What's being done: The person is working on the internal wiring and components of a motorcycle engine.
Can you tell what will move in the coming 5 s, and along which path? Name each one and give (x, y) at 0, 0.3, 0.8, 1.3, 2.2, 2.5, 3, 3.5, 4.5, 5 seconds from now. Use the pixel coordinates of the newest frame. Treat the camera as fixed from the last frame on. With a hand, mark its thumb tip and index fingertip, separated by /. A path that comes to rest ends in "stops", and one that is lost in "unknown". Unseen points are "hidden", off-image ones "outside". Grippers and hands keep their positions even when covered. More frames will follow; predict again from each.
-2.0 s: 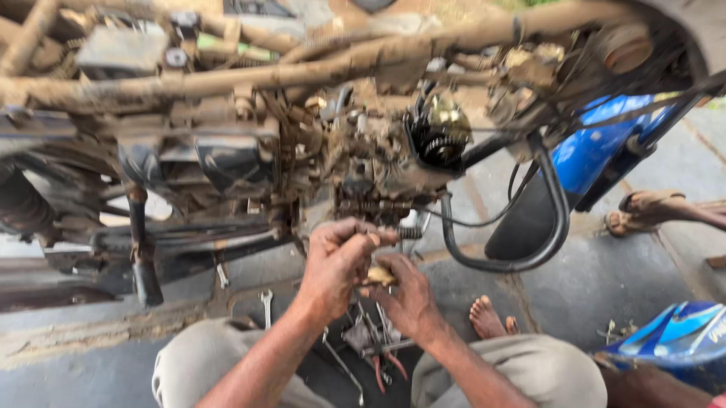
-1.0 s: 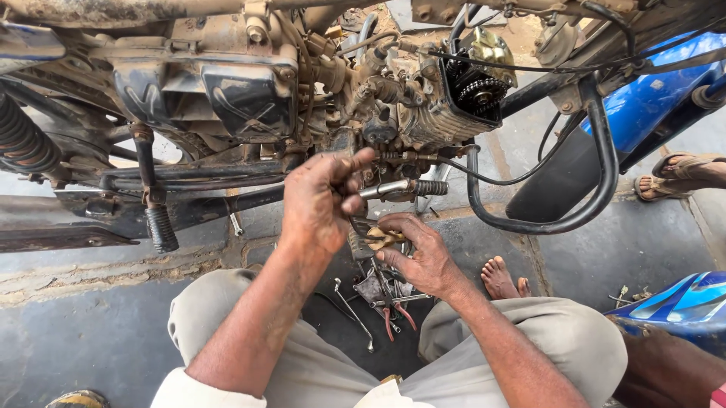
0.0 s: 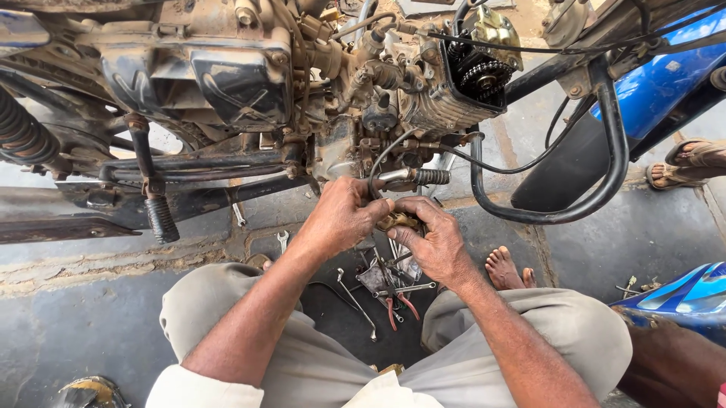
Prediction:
left hand: (388, 205)/(382, 207) (387, 213)/(382, 200) (382, 217)/(388, 187) (387, 211)/(385, 202) (380, 226)/(385, 199) (388, 217)/(387, 201) (394, 215)/(395, 201) (396, 209)/(397, 213) (413, 197)/(433, 166) (419, 119)/(419, 108)
right hand: (389, 234)/(393, 209) (388, 238)/(391, 212) (389, 239)/(397, 209) (393, 235)/(406, 205) (394, 243)/(394, 218) (396, 239)/(396, 215) (400, 233)/(409, 214) (400, 227)/(408, 212) (385, 224)/(387, 196) (364, 187)/(366, 179)

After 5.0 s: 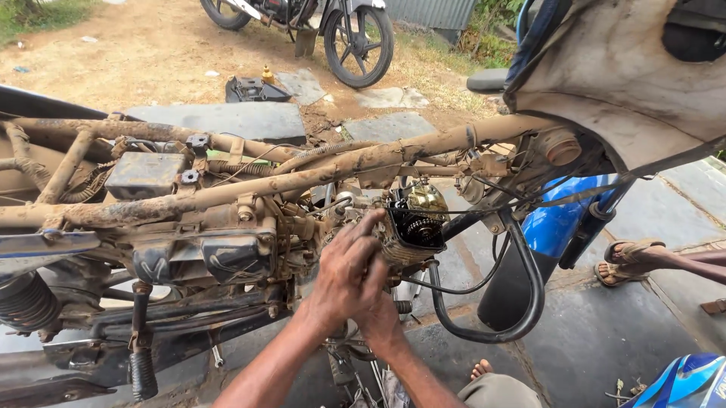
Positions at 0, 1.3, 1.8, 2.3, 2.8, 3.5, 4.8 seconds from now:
left hand: (376, 254)/(374, 249) (413, 209)/(414, 203) (411, 198)/(411, 191) (411, 194)/(414, 186) (414, 191)/(416, 183) (418, 188)/(419, 179) (418, 191)/(422, 180)
right hand: (344, 302)/(344, 292) (430, 208)/(424, 197) (427, 196)/(424, 186) (427, 189)/(422, 179) (430, 187)/(426, 177) (430, 187)/(431, 181) (439, 192)/(437, 198)

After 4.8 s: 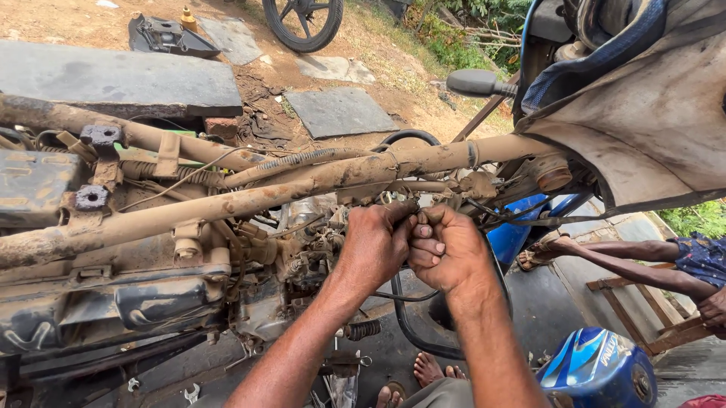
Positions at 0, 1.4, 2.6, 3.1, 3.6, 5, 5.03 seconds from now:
right hand: (425, 212)/(423, 220) (428, 227)/(432, 209) (414, 222)/(418, 214) (427, 227)/(431, 215) (425, 217)/(421, 228) (411, 221)/(415, 214) (412, 219)/(417, 216)

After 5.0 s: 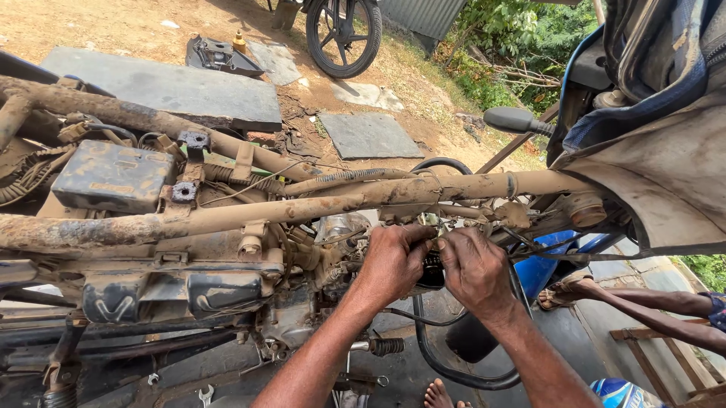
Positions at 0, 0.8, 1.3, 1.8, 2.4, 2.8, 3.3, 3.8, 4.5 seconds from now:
left hand: (429, 242)/(436, 232) (427, 241)/(434, 230) (426, 239)/(430, 230) (423, 236)/(427, 224) (420, 237)/(421, 231) (421, 234)/(427, 231) (417, 235)/(422, 233) (418, 235)/(419, 244) (418, 231)/(416, 237)
right hand: (442, 240)/(446, 238) (443, 241)/(445, 238) (442, 238)/(439, 235) (443, 230)/(436, 225) (432, 231)/(437, 231) (429, 230)/(431, 224) (434, 225)/(430, 232) (434, 220)/(430, 227) (429, 219)/(425, 223)

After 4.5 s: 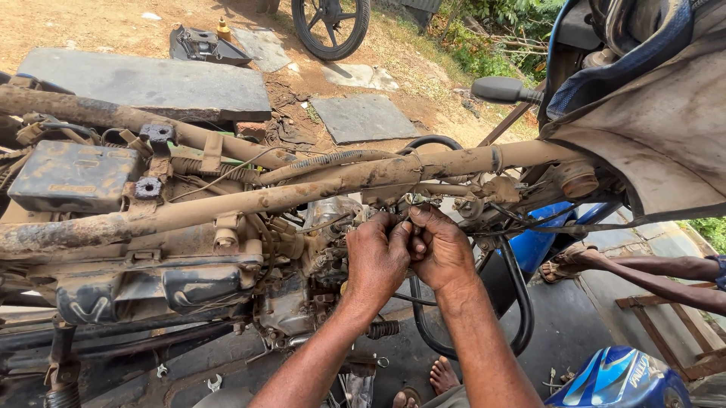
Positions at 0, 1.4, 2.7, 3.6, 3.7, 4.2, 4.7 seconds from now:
yellowish fuel filter with rubber hose: (345, 288) (349, 287) (411, 213) (396, 253) (399, 251) (407, 247) (407, 246)
left hand: (405, 222)/(404, 228) (409, 218)/(410, 223) (414, 212)/(417, 226) (384, 297)/(372, 275) (381, 294)/(377, 273) (384, 299)/(384, 279) (381, 300)/(385, 281)
right hand: (418, 209)/(414, 213) (429, 202)/(416, 204) (433, 215)/(425, 212) (394, 264)/(380, 266) (395, 263)/(381, 265) (405, 260)/(386, 267) (404, 259)/(387, 269)

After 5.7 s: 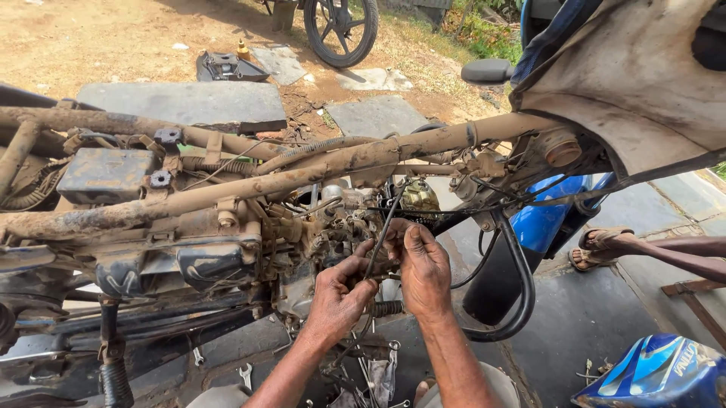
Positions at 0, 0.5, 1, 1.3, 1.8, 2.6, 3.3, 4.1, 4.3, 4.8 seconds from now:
yellowish fuel filter with rubber hose: (372, 266) (378, 255) (381, 268) (386, 282) (389, 281) (385, 267) (388, 286) (391, 272) (388, 265) (409, 279)
left hand: (372, 285)/(377, 272) (377, 270)/(377, 267) (378, 275)/(379, 260) (390, 203)/(394, 197) (404, 185)/(406, 197) (402, 182)/(410, 189) (418, 189)/(427, 196) (408, 183)/(419, 195) (410, 177)/(423, 191) (417, 241)/(428, 243)
right hand: (413, 231)/(394, 225) (405, 197)/(389, 192) (402, 199)/(390, 197) (398, 206)/(387, 199) (396, 202)/(390, 201) (395, 211)/(381, 213) (425, 217)/(423, 226) (409, 250)/(404, 227) (392, 267)/(397, 241) (411, 274)/(403, 261)

